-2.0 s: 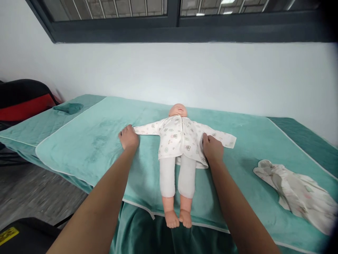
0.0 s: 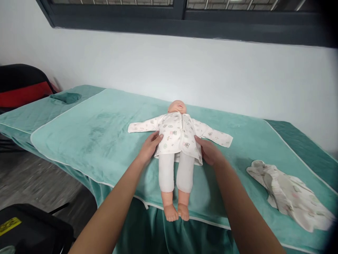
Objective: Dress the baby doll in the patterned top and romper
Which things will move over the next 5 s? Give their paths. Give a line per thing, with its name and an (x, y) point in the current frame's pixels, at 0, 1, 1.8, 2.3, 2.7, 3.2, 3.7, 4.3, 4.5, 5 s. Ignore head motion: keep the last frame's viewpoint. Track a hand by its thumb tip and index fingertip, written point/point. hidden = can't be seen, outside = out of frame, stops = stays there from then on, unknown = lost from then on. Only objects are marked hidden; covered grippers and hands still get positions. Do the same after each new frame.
baby doll: (177, 148) (179, 129) (181, 123) stops
patterned baby top: (178, 133) (181, 117) (183, 115) stops
patterned romper pants: (288, 193) (288, 193) (276, 180) (209, 168) (155, 174) (144, 202) (145, 203) (153, 206) (152, 210) (169, 192)
left hand: (163, 134)/(162, 132) (162, 129)/(162, 128) (179, 170)/(180, 165) (170, 170)/(171, 160) (141, 152)/(140, 142) (162, 172)/(160, 158) (164, 179)/(165, 173) (161, 197)/(169, 177) (155, 169)/(160, 158) (165, 186)/(172, 171)
right hand: (194, 136)/(191, 140) (195, 127)/(195, 125) (276, 196)/(275, 183) (218, 155)/(212, 143) (175, 143)/(174, 141) (162, 145)/(154, 144) (158, 145)/(165, 155) (160, 148)/(156, 154) (149, 181)/(148, 181) (180, 146)/(167, 146)

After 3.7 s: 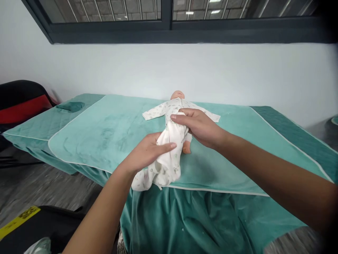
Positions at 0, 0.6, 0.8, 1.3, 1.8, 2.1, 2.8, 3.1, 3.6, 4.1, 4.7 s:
patterned romper pants: (166, 157) (170, 163) (169, 167) (178, 158) (179, 165) (181, 155) (182, 146) (182, 137) (177, 137) (178, 138) (188, 147)
left hand: (176, 141)/(175, 143) (175, 156)/(178, 148) (168, 141)/(169, 137) (176, 152)/(179, 146) (188, 154)/(187, 148) (184, 140)/(183, 139) (191, 131)/(193, 121) (185, 119)/(189, 112) (177, 118)/(178, 115) (173, 135)/(171, 137) (182, 127)/(179, 120)
right hand: (170, 117)/(174, 127) (170, 124)/(167, 132) (166, 146)/(163, 152) (183, 124)/(173, 128) (190, 153)/(191, 155) (193, 142)/(189, 144) (196, 131)/(192, 129) unknown

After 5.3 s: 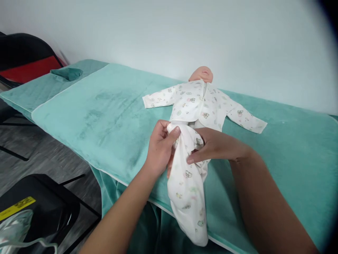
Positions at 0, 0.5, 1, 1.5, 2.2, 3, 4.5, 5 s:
patterned romper pants: (187, 178) (192, 170) (191, 162) (188, 157) (191, 155) (186, 178) (180, 147) (182, 149)
left hand: (181, 127)/(173, 134) (192, 135)/(185, 138) (200, 138)/(195, 131) (187, 127)/(189, 121) (184, 132)/(188, 134) (164, 177)/(165, 177) (162, 101)/(164, 119) (167, 108)/(166, 117)
right hand: (188, 157)/(183, 149) (187, 134)/(191, 132) (190, 130)/(188, 125) (190, 147)/(184, 141) (186, 143)/(180, 135) (184, 158)/(188, 161) (186, 136)/(181, 136) (194, 124)/(196, 130)

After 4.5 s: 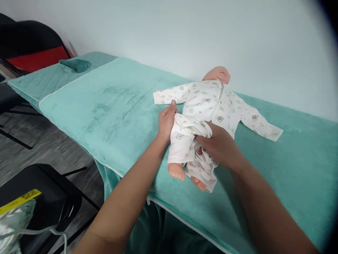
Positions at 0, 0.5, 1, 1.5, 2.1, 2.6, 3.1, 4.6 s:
patterned baby top: (212, 104) (212, 104) (212, 99) (239, 109) (241, 116) (244, 115) (242, 111) (242, 111)
left hand: (176, 98)/(175, 117) (181, 106)/(178, 115) (190, 122)/(195, 109) (162, 104)/(160, 108) (174, 117)/(177, 107) (157, 98)/(157, 100) (181, 119)/(180, 119) (183, 124)/(176, 120)
right hand: (199, 137)/(194, 136) (211, 124)/(212, 131) (213, 121)/(216, 124) (268, 117)/(272, 123) (238, 141)/(238, 142) (228, 149)/(224, 144) (225, 150)/(228, 151) (215, 140)/(220, 127)

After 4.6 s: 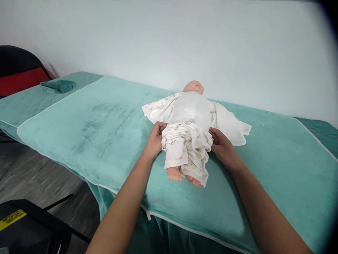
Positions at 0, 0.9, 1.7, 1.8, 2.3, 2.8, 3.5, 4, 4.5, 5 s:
patterned romper pants: (186, 149) (187, 147) (187, 147) (187, 147) (185, 148) (186, 141) (185, 137) (185, 137) (186, 138) (188, 138)
left hand: (174, 132)/(167, 130) (176, 136)/(174, 128) (171, 129)/(167, 125) (170, 129)/(169, 124) (172, 129)/(168, 127) (175, 105)/(171, 110) (180, 97)/(176, 96) (178, 108)/(174, 111) (177, 117)/(177, 112) (177, 114)/(177, 111)
right hand: (202, 143)/(205, 131) (202, 134)/(200, 130) (205, 132)/(207, 126) (207, 131)/(211, 125) (206, 130)/(209, 131) (207, 109)/(209, 113) (207, 105)/(212, 111) (205, 110)/(207, 116) (206, 118)/(205, 119) (208, 118)/(203, 111)

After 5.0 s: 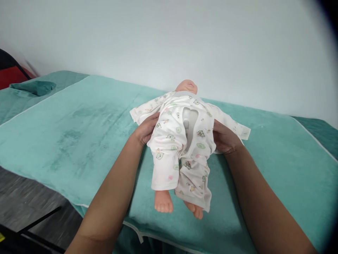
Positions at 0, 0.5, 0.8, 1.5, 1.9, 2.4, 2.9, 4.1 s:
left hand: (169, 121)/(169, 116) (167, 117)/(168, 114) (169, 113)/(172, 113) (170, 119)/(168, 115) (167, 112)/(168, 113) (170, 115)/(168, 117) (166, 101)/(163, 104) unknown
right hand: (204, 124)/(199, 116) (202, 125)/(199, 119) (201, 123)/(203, 120) (201, 118)/(202, 117) (205, 116)/(206, 119) (201, 118)/(202, 119) (200, 109)/(204, 112) (197, 100)/(199, 100)

